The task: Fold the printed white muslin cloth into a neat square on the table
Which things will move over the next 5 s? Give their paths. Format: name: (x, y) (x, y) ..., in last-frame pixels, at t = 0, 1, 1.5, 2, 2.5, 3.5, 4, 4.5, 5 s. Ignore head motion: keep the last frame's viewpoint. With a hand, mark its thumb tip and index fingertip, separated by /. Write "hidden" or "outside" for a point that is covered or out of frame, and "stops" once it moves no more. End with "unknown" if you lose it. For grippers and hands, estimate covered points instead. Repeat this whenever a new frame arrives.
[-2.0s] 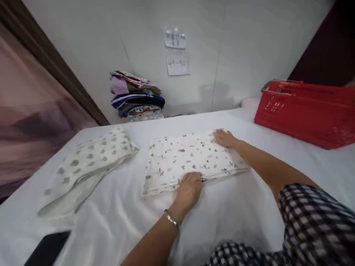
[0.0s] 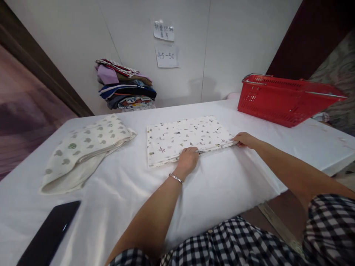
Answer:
left hand: (197, 156)/(198, 158) (197, 151)/(198, 153) (205, 149)/(204, 152) (203, 148)/(201, 151) (203, 151)/(203, 154) (206, 150)/(204, 151) (205, 149)/(204, 149) (214, 149)/(214, 151) (213, 147)/(213, 149)
right hand: (230, 138)/(234, 139) (221, 143)/(218, 144) (219, 145)/(215, 146) (218, 144)/(216, 147) (221, 144)/(219, 148) (222, 144)/(217, 146) (222, 143)/(219, 145) unknown

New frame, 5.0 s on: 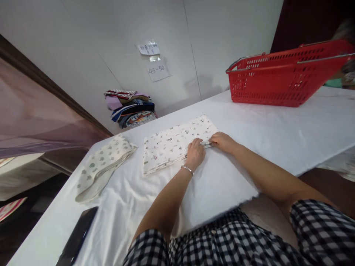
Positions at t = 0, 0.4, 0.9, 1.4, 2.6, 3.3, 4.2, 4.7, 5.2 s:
printed white muslin cloth: (177, 141) (177, 142) (177, 141) (177, 141) (178, 141) (178, 143) (179, 144) (183, 142) (185, 142)
right hand: (211, 143)/(209, 144) (212, 146)/(208, 146) (212, 143)/(209, 144) (211, 146)/(204, 140) (208, 148)/(204, 148) (222, 138)/(227, 140) (219, 137)/(225, 137) (226, 140)/(227, 136) (210, 155)/(205, 146)

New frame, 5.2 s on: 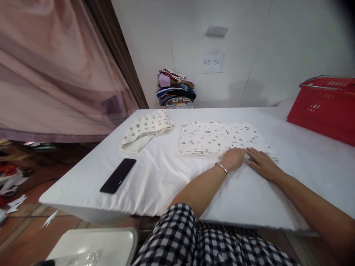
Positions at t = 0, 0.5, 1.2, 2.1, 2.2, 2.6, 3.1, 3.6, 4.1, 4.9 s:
left hand: (243, 157)/(244, 153) (203, 152)/(202, 151) (199, 151)/(199, 153) (200, 156)/(200, 152) (200, 154)/(199, 153) (197, 153)/(200, 153) (192, 149)/(196, 150) (185, 150)/(192, 150) (180, 150)/(187, 149) (178, 146)/(177, 153)

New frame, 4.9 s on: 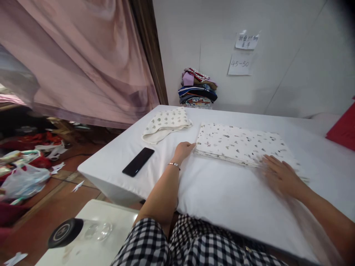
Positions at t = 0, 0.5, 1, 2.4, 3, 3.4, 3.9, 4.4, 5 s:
left hand: (195, 144)/(193, 150) (196, 153)/(194, 155) (195, 154)/(194, 155) (197, 151)/(193, 154) (194, 154)/(194, 155) (197, 145)/(194, 147) (194, 148)/(193, 145) (202, 146)/(203, 147) (211, 150)/(212, 152)
right hand: (263, 173)/(259, 160) (206, 149)/(203, 151) (200, 148)/(199, 152) (200, 148)/(198, 150) (199, 151)/(198, 153) (199, 152)/(197, 152) (214, 157)/(207, 155) (243, 161)/(236, 161) (230, 156)/(226, 157)

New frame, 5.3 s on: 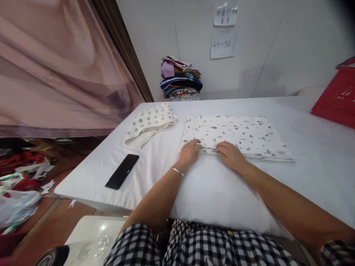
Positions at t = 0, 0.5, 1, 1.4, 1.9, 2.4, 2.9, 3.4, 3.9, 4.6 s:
right hand: (220, 150)/(215, 154) (217, 150)/(215, 153) (217, 152)/(215, 155) (216, 152)/(212, 150) stops

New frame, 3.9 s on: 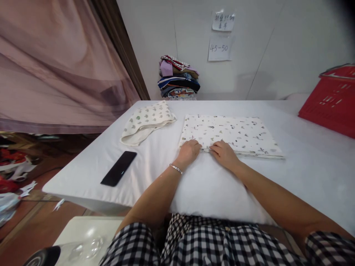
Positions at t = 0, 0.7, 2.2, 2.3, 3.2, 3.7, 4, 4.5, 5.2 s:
left hand: (199, 149)/(201, 149) (199, 149)/(200, 149) (198, 149)/(199, 147) (198, 148)/(200, 147) (192, 144)/(197, 144) (184, 144)/(190, 143) (181, 145)/(186, 144) (177, 148)/(184, 145) (186, 142)/(189, 139)

